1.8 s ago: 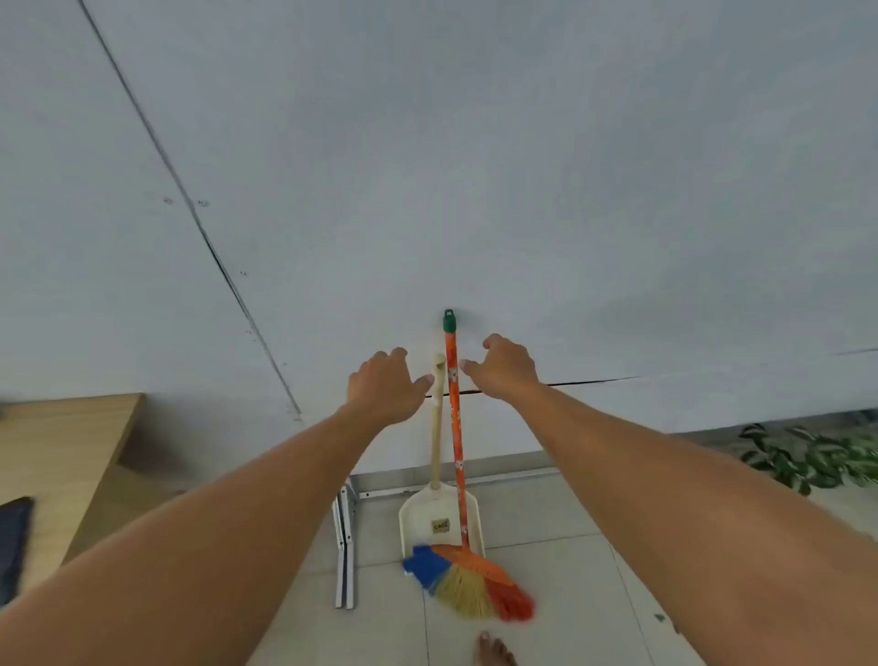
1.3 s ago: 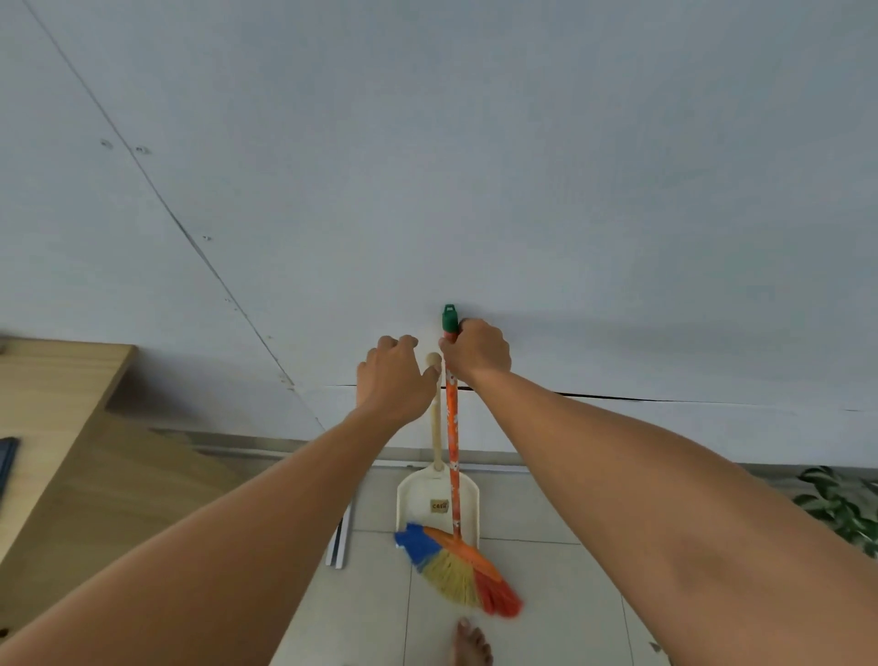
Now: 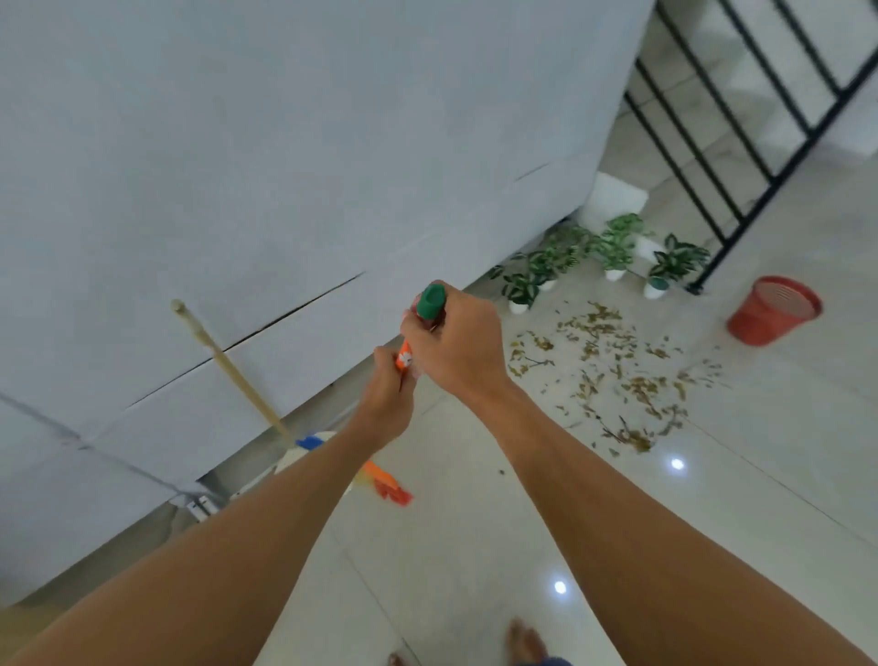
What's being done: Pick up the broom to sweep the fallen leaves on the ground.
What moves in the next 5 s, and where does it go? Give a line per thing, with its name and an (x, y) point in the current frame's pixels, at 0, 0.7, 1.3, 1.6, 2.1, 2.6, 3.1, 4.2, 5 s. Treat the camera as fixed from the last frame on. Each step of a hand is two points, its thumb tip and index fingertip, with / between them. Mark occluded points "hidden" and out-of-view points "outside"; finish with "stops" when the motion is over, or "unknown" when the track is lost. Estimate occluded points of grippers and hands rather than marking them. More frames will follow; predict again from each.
orange-handled broom with multicolored bristles: (383, 400) (717, 479) (781, 440) (754, 437) (754, 471) (833, 395) (796, 402) (681, 352) (701, 361)
pile of dry fallen leaves: (615, 373) (615, 373) (615, 373) (615, 373) (615, 373) (638, 356) (650, 354) (620, 354) (623, 354)
left hand: (413, 364)/(402, 373) (733, 456)/(715, 475) (822, 401)/(809, 429) (763, 409)/(766, 437) (764, 449)/(760, 464) (821, 384)/(812, 392) (763, 395)/(785, 405) (702, 347)/(697, 354) (724, 364)/(727, 365)
right hand: (412, 312)/(426, 324) (827, 441)/(826, 455) outside (838, 369)/(846, 389) (842, 412)/(844, 426) outside outside (787, 301)/(791, 313) (814, 308)/(810, 319)

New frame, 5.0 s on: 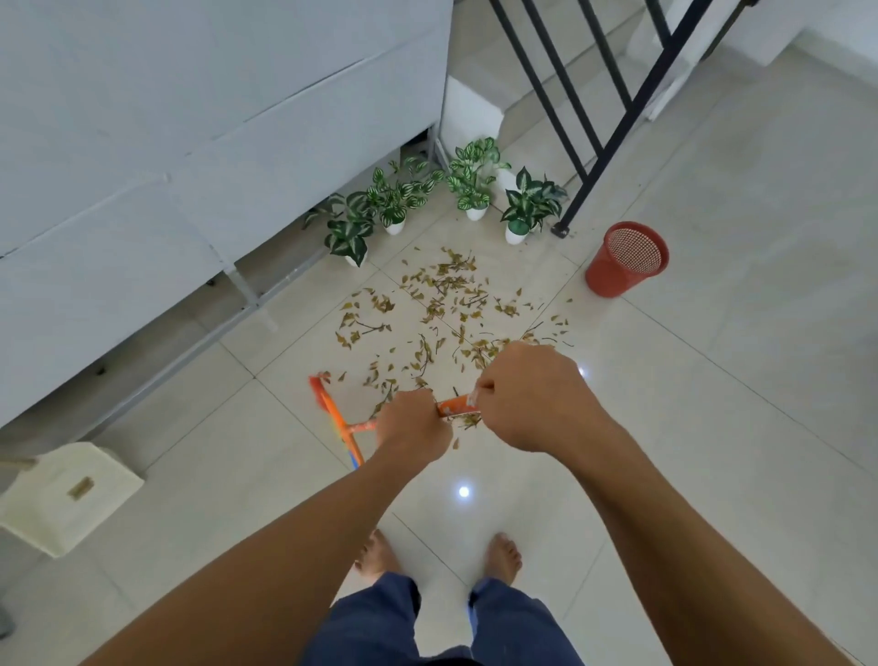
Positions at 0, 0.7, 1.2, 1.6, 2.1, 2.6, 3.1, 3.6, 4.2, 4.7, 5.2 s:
orange-handled broom with multicolored bristles: (395, 420) (559, 420) (416, 423) (412, 366) (321, 341) (400, 339) (462, 326) (368, 295) (390, 250) (380, 252) (367, 238)
pile of dry fallen leaves: (439, 330) (473, 329) (474, 327) (457, 319) (447, 310) (450, 315) (458, 307) (468, 299) (444, 292) (446, 297) (449, 289)
left hand: (425, 423)/(429, 424) (553, 420)/(558, 421) (415, 427)/(422, 431) (426, 372)/(433, 380) (348, 350)/(353, 356) (433, 355)/(437, 358) (478, 348)/(484, 351) (386, 310)/(387, 318) (420, 275)/(420, 275) (402, 276)/(399, 281) (389, 264)/(386, 268)
right hand: (482, 386)/(484, 397) (645, 391)/(683, 408) (503, 414)/(515, 432) (476, 347)/(494, 364) (392, 327)/(403, 343) (488, 310)/(500, 336) (526, 309)/(545, 317) (434, 280)/(444, 298) (472, 209)/(475, 238) (432, 242)/(437, 262) (432, 238)/(429, 252)

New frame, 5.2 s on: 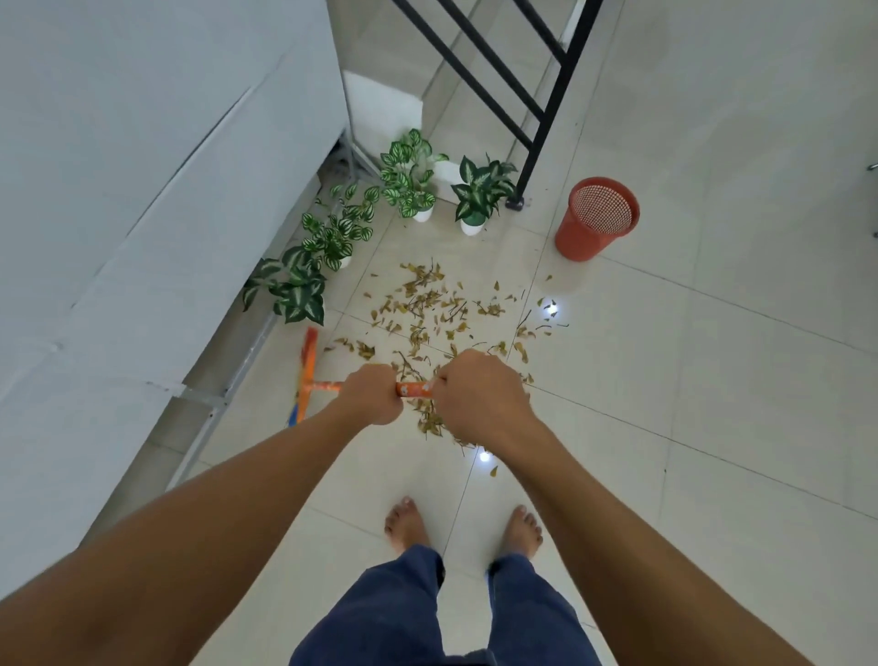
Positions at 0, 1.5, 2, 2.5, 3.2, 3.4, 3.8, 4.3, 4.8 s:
orange-handled broom with multicolored bristles: (357, 389) (466, 360) (451, 305) (438, 290) (425, 267) (437, 280) (437, 251) (488, 269) (653, 284)
pile of dry fallen leaves: (439, 339) (494, 328) (499, 335) (481, 317) (462, 306) (463, 305) (462, 298) (500, 312) (628, 312)
left hand: (388, 392)/(387, 402) (482, 376)/(488, 382) (465, 319)/(468, 325) (454, 311)/(457, 316) (441, 293)/(444, 298) (446, 307)/(448, 315) (441, 282)/(446, 290) (492, 301)/(495, 311) (648, 315)/(653, 319)
right hand: (446, 381)/(446, 397) (554, 361)/(559, 386) (532, 310)/(532, 329) (525, 294)/(525, 314) (488, 278)/(485, 298) (502, 294)/(499, 314) (490, 278)/(484, 297) (558, 300)/(547, 324) (793, 303)/(788, 331)

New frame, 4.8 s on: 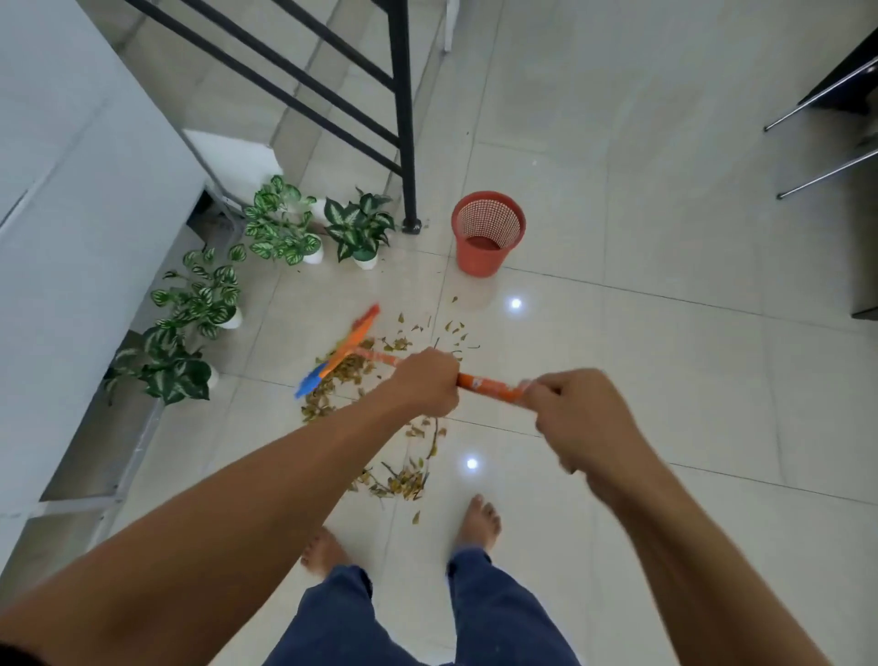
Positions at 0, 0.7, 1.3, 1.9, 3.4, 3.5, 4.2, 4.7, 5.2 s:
orange-handled broom with multicolored bristles: (412, 367) (528, 323) (526, 331) (507, 385) (592, 583) (625, 575) (634, 591) (617, 662) outside
pile of dry fallen leaves: (384, 405) (436, 373) (470, 377) (424, 423) (476, 602) (492, 609) (537, 621) outside outside
left hand: (443, 385)/(446, 390) (528, 343)/(525, 343) unknown
right hand: (526, 385)/(520, 420) (613, 329)/(611, 343) (571, 340)/(577, 358) (593, 399)/(594, 413) (734, 641)/outside (778, 630)/outside (797, 617)/(803, 636) outside outside

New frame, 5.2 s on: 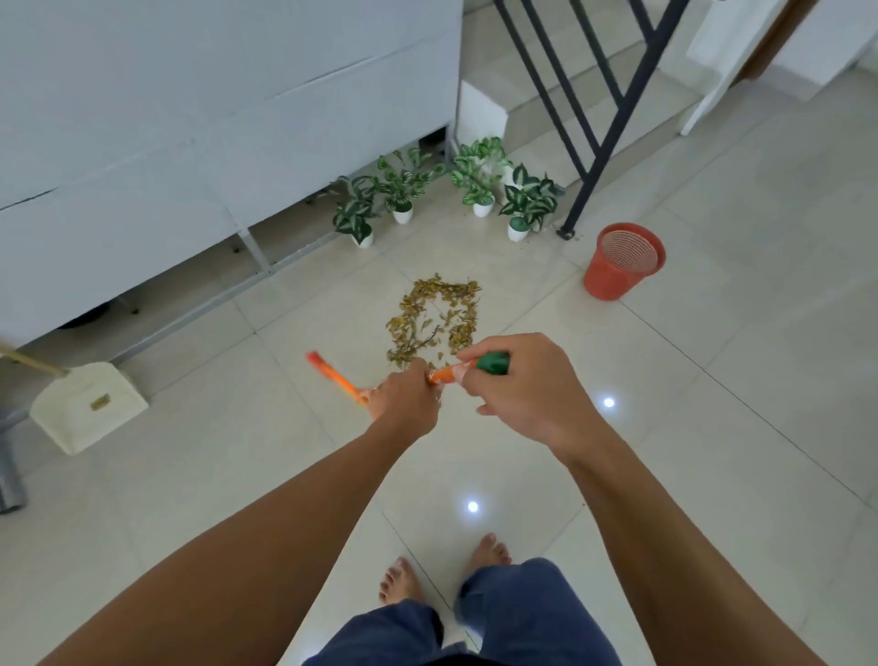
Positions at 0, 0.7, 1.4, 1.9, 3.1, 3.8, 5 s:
orange-handled broom with multicolored bristles: (401, 389) (486, 333) (551, 282) (545, 285) (422, 263) (429, 240) (498, 205)
pile of dry fallen leaves: (432, 323) (473, 284) (521, 250) (515, 249) (426, 226) (437, 208) (489, 181)
left hand: (433, 383)/(428, 383) (503, 336)/(498, 332) (557, 292)/(547, 287) (553, 295)/(542, 291) (446, 280)/(450, 278) (452, 260)/(455, 261) (508, 230)/(511, 232)
right hand: (455, 369)/(453, 364) (537, 292)/(529, 294) (599, 237)/(592, 241) (589, 245)/(582, 248) (477, 215)/(468, 216) (489, 185)/(480, 185) (555, 153)/(553, 166)

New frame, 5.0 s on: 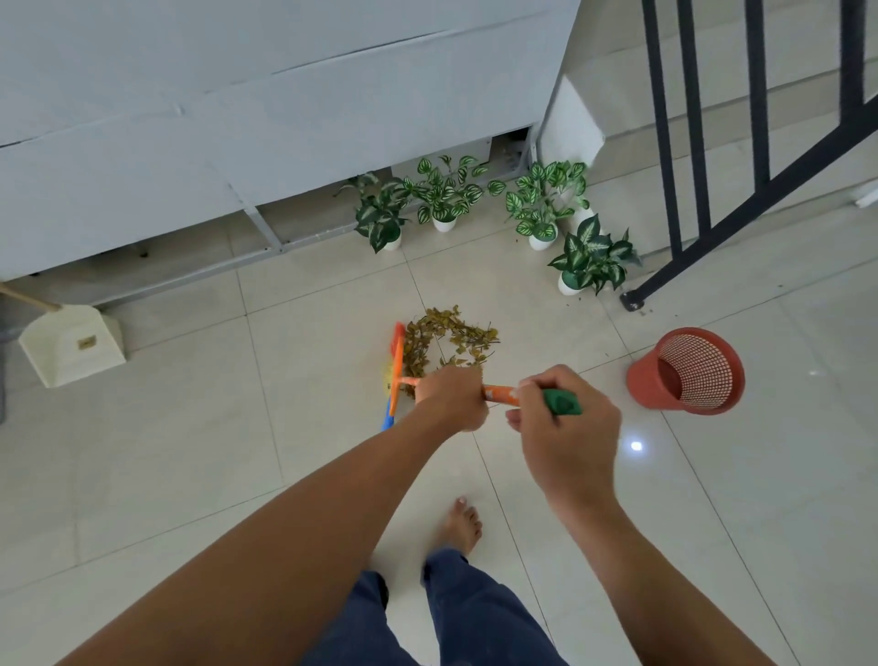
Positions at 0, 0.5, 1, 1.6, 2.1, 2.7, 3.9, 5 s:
orange-handled broom with multicolored bristles: (443, 389) (475, 372) (490, 347) (573, 340) (543, 351) (517, 353) (510, 373) (458, 514)
pile of dry fallen leaves: (446, 346) (483, 355) (493, 380) (527, 355) (501, 365) (475, 375) (450, 401) (332, 475)
left hand: (471, 397)/(473, 403) (482, 387)/(486, 394) (491, 362)/(494, 370) (589, 355)/(592, 354) (553, 371)/(552, 370) (531, 364)/(529, 363) (530, 386)/(529, 378) (492, 524)/(496, 515)
right hand: (528, 384)/(520, 400) (547, 380)/(538, 400) (582, 367)/(566, 380) (724, 362)/(723, 364) (590, 370)/(573, 362) (557, 381)/(541, 370) (548, 417)/(529, 407) (476, 594)/(464, 604)

